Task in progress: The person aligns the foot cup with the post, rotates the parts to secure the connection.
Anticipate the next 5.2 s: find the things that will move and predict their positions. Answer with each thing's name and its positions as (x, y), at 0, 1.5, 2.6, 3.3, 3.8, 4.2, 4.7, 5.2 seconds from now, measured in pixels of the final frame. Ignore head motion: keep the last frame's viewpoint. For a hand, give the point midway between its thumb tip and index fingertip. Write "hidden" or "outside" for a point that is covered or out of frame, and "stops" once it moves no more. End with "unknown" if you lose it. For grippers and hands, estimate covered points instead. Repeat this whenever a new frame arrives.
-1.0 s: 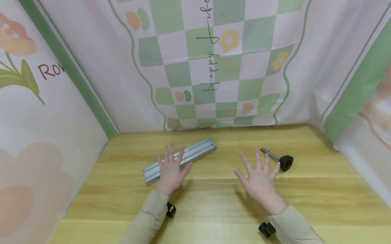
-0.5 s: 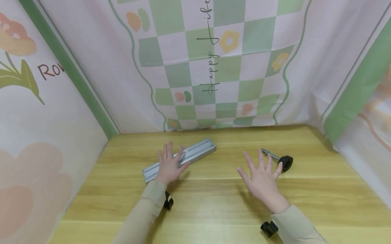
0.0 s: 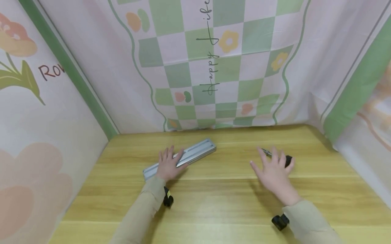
silver aluminum post: (182, 160) (182, 159) (182, 160) (183, 160) (185, 157) (191, 148) (200, 143) (201, 152)
black foot cup with threaded stem: (283, 160) (278, 160) (264, 161) (260, 170) (266, 171) (267, 170) stops
left hand: (194, 156) (194, 159) (194, 159) (195, 161) (195, 160) (199, 152) (206, 152) (209, 152)
right hand: (262, 154) (282, 159) (271, 160) (268, 165) (275, 167) (277, 166) stops

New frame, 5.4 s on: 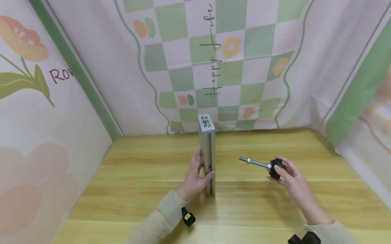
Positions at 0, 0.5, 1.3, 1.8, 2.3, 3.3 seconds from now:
silver aluminum post: (208, 158) (215, 162) (224, 164) (220, 165) stops
black foot cup with threaded stem: (271, 167) (286, 137) (282, 97) (259, 95) (239, 99) (227, 101)
left hand: (215, 159) (222, 168) (229, 171) (226, 172) stops
right hand: (282, 162) (302, 129) (297, 87) (263, 86) (240, 90) (224, 93)

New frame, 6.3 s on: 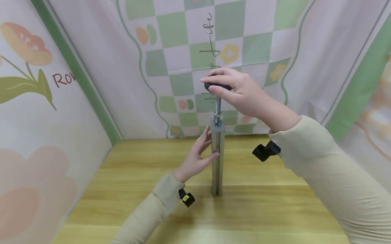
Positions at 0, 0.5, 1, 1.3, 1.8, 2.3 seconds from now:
right hand: (215, 84) (213, 86) (214, 87) (213, 88) (212, 86) (220, 78)

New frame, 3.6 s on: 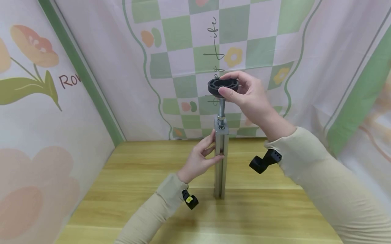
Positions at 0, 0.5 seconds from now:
black foot cup with threaded stem: (222, 96) (230, 82)
right hand: (226, 84) (240, 64)

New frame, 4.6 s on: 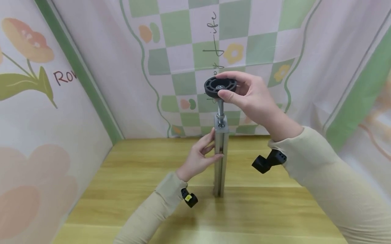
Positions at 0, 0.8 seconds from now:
right hand: (225, 86) (232, 82)

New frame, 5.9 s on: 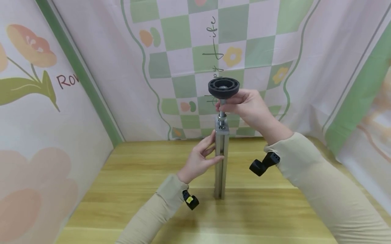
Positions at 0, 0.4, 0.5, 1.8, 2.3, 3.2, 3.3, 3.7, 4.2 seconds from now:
right hand: (225, 104) (224, 98) (226, 94) (223, 85) (230, 86) (224, 90) (223, 91) (232, 82) (233, 78)

